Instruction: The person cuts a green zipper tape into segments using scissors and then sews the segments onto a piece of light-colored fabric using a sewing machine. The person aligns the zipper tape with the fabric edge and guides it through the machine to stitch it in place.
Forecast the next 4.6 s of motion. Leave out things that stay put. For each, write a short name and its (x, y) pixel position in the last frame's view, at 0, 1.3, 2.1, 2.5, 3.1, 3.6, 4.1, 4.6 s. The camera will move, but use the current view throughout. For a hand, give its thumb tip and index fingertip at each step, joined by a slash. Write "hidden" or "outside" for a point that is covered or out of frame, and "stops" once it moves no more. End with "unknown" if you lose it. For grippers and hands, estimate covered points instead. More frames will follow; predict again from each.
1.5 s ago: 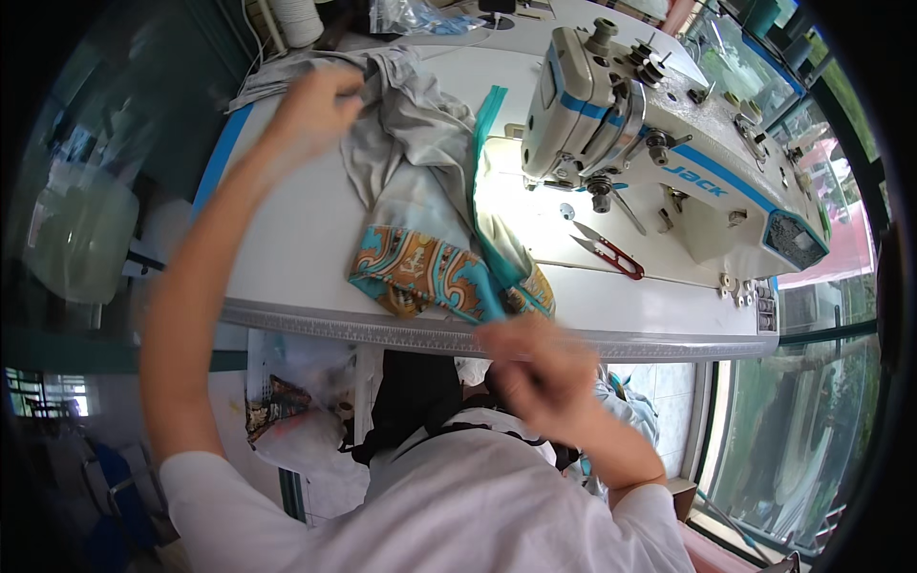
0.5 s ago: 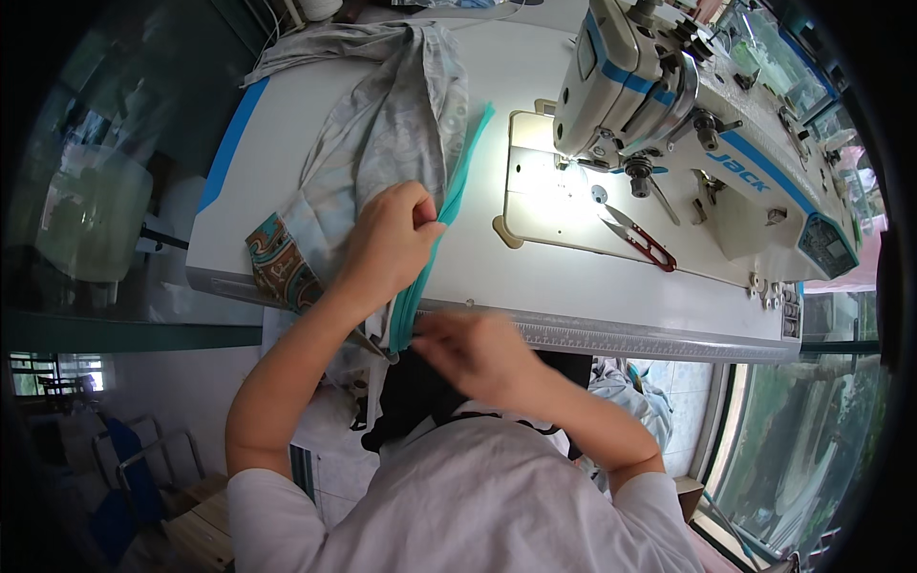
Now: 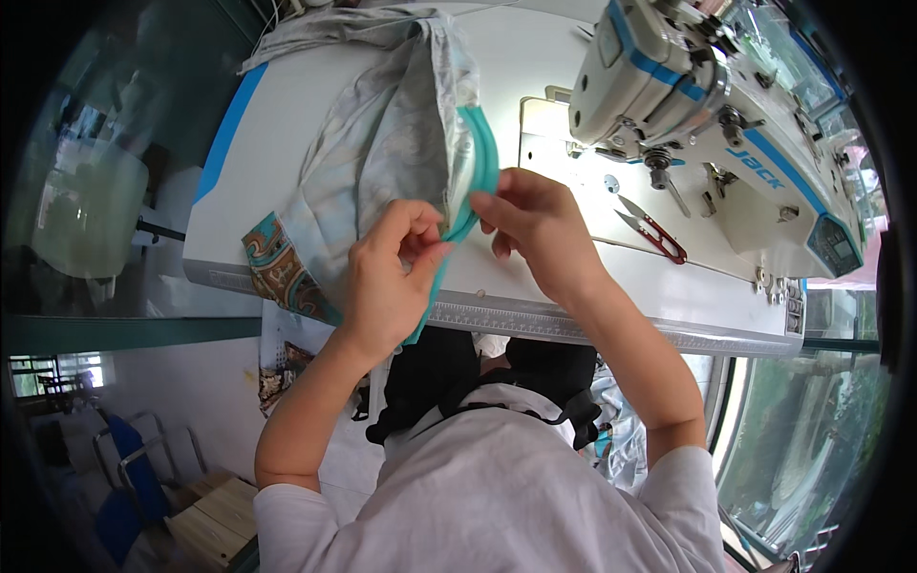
light grey garment with patterned trim: (384, 158) (377, 141) (375, 146) (374, 143) (374, 142) (370, 157) stops
green zipper tape: (483, 175) (402, 167) (416, 182) (408, 170) (413, 170) (444, 190) (466, 181) (476, 182)
large black scissors: hidden hidden (555, 315) (538, 296) (548, 303) (570, 304) (599, 292) (583, 285)
left hand: (448, 244)/(440, 231) (366, 226)/(390, 226) (388, 244)/(405, 248) (362, 245)/(381, 236) (368, 255)/(380, 246) (432, 248)/(425, 257) (441, 239)/(441, 252) (447, 244)/(447, 257)
right hand: (474, 196)/(476, 206) (696, 131)/(703, 140) (599, 406)/(571, 323) (586, 384)/(553, 307) (599, 393)/(566, 315) (614, 386)/(585, 313) (639, 380)/(613, 295) (621, 372)/(599, 286)

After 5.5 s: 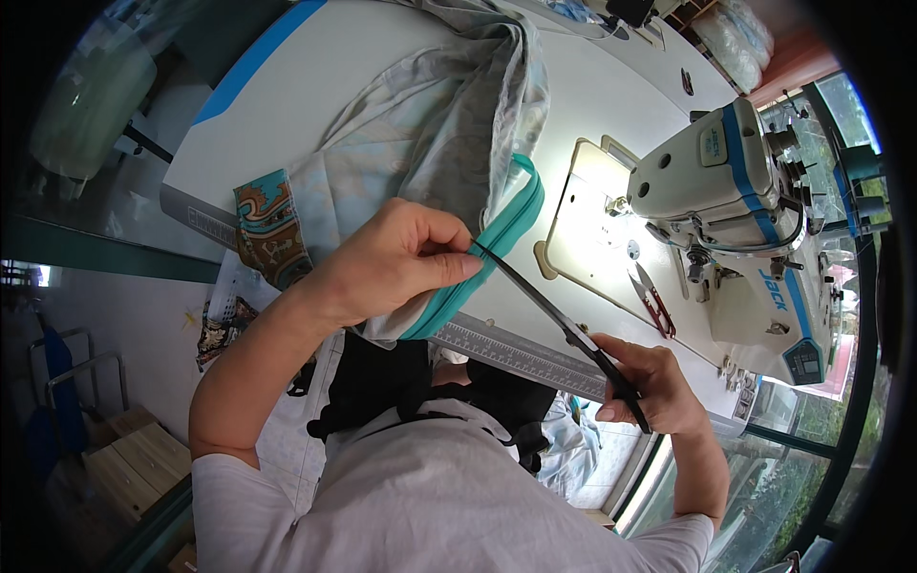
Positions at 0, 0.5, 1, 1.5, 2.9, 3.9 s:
light grey garment with patterned trim: (418, 143) (416, 153) (414, 164) stops
green zipper tape: (521, 209) (538, 239) (531, 233) (526, 284) (568, 279) (562, 274)
large black scissors: (577, 335) (593, 355) (593, 406) (564, 410) (547, 417) (540, 414)
left hand: (477, 266)/(463, 281) (465, 277)/(455, 276) (524, 309)/(527, 288) (502, 307)/(516, 301) (561, 333)/(589, 292) (557, 333)/(583, 292)
right hand: (592, 420)/(588, 339) (599, 433)/(598, 364) (590, 467)/(589, 424) (543, 471)/(548, 482) (532, 490)/(531, 485) (516, 474)/(523, 477)

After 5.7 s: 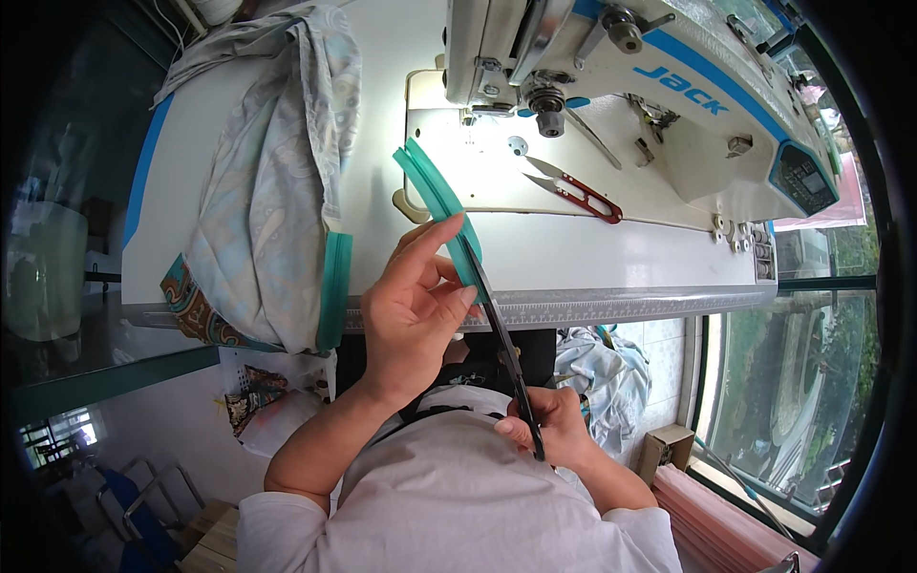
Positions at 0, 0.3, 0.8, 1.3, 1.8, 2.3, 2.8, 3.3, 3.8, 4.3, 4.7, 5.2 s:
green zipper tape: (446, 209) (452, 209) (455, 221) (424, 214) (439, 217) (454, 243) (456, 248) (454, 249) (456, 250) (464, 254) (465, 258) (465, 266)
left hand: (470, 293)/(459, 220) (476, 297)/(458, 215) (479, 307)/(449, 212) (417, 267)/(422, 191) (430, 245)/(440, 205) (450, 267)/(453, 218) (465, 280)/(448, 204) (464, 284)/(449, 207) (466, 281)/(449, 206) (471, 292)/(441, 202) (477, 297)/(435, 199) (478, 304)/(431, 202)
right hand: (492, 428)/(514, 427) (492, 424)/(516, 425) (490, 420)/(512, 422) (514, 438)/(532, 435) (507, 439)/(524, 435) (505, 440)/(521, 438) (489, 429)/(512, 428) (490, 429)/(513, 428) (490, 426)/(512, 427) (487, 417)/(509, 422) (486, 416)/(505, 421) (483, 411)/(503, 415)

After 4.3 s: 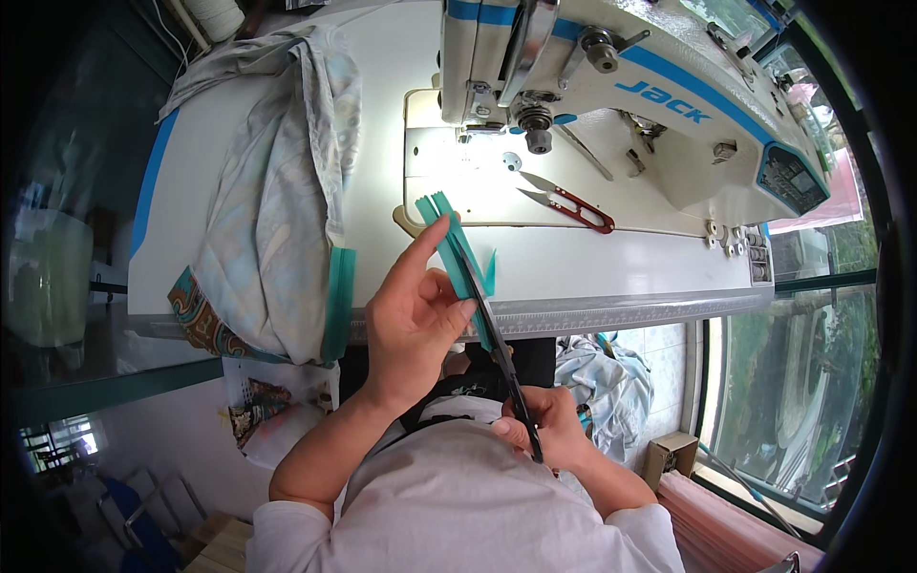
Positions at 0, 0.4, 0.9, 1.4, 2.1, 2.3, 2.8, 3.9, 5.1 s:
green zipper tape: (461, 266) (462, 271) (463, 278) (465, 287) (406, 238) (410, 222) (409, 208) stops
thin green tape strip: hidden hidden hidden hidden (483, 258) (483, 258) (505, 261) (473, 316) (475, 272)
large black scissors: (504, 358) (503, 359) (500, 354) (499, 346) (523, 309) (560, 335) (573, 360) (760, 460) (603, 285)
left hand: (470, 303)/(440, 217) (475, 308)/(434, 215) (476, 315)/(431, 218) (478, 318)/(432, 211) (398, 222)/(395, 160) (402, 196)/(409, 170) (500, 280)/(491, 269) (464, 342)/(484, 289) (429, 235)/(429, 229)
right hand: (487, 425)/(510, 429) (486, 423)/(506, 429) (483, 419)/(504, 423) (480, 409)/(501, 419) (514, 375)/(528, 397) (545, 405)/(552, 418) (544, 436)/(553, 440) (621, 498)/(654, 461) (517, 324)/(540, 326)

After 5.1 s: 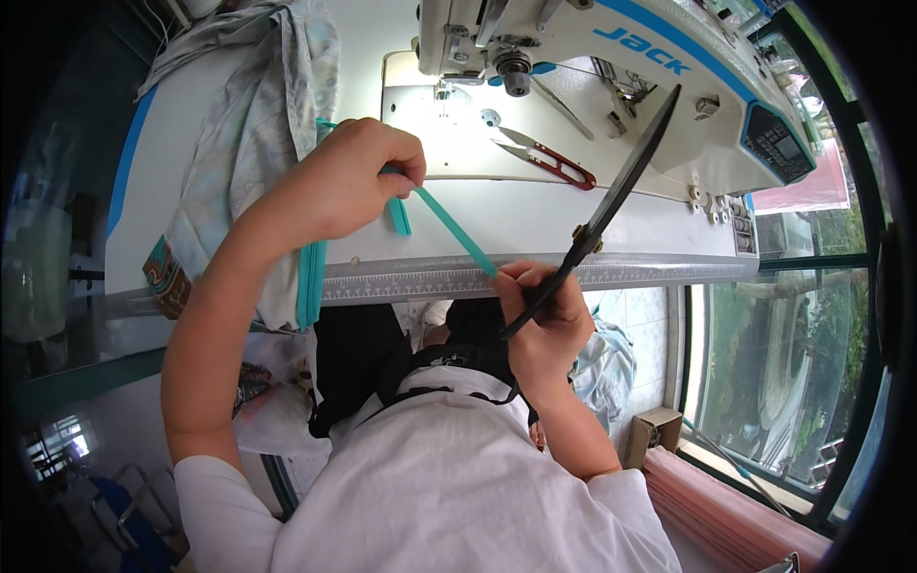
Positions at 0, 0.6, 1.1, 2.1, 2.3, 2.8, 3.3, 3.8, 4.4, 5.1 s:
green zipper tape: (396, 206) (396, 206) (382, 193) (412, 253) (405, 244) (436, 248) (408, 222) (384, 161) (410, 165) (411, 168)
thin green tape strip: (451, 226) (501, 193) stops
large black scissors: (585, 241) (634, 209) (545, 223) (536, 190) (529, 209) (498, 220) (476, 195) (487, 338) (483, 324) (481, 322)
left hand: (404, 190)/(405, 184) (395, 120)/(393, 114) (395, 225)/(412, 211) (403, 256)/(399, 241) (397, 239)/(403, 238) (433, 267)/(436, 246) (409, 262)/(415, 219) (392, 200)/(392, 139) (416, 213)/(418, 152) (420, 210)/(422, 154)
right hand: (497, 282)/(520, 283) (562, 234)/(581, 238) (501, 293)/(524, 282) (452, 281)/(482, 268) (456, 301)/(486, 278) (449, 307)/(465, 295) (431, 285)/(452, 280) (499, 422)/(493, 404) (474, 409)/(492, 396) (466, 405)/(488, 394)

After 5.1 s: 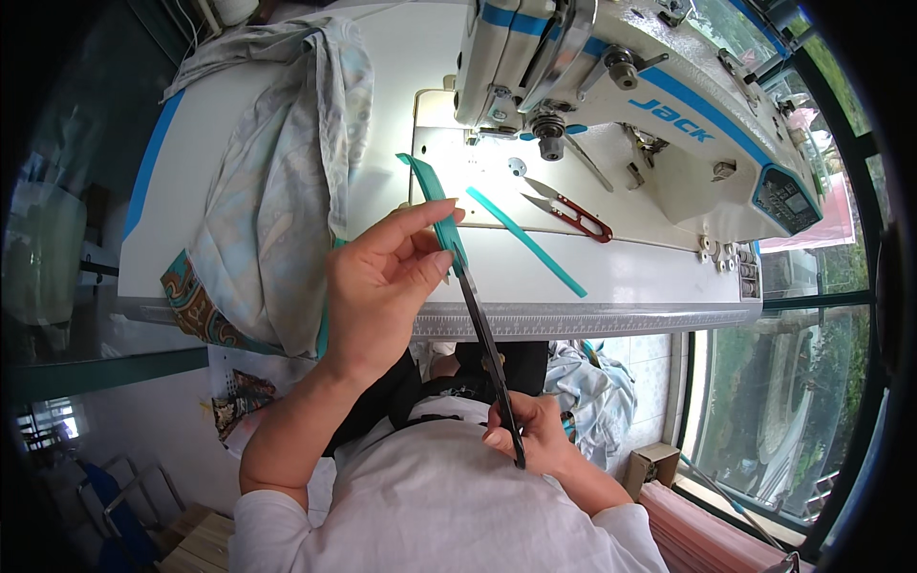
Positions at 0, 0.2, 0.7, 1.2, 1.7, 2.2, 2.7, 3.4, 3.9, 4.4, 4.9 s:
green zipper tape: (441, 215) (442, 215) (454, 225) (453, 231) (462, 239) (457, 251) (457, 250) (456, 248) (466, 256) (458, 262) (465, 270)
left hand: (447, 257)/(454, 202) (448, 260)/(454, 205) (459, 279)/(465, 216) (461, 283)/(464, 216) (467, 297)/(466, 217) (453, 277)/(460, 223) unknown

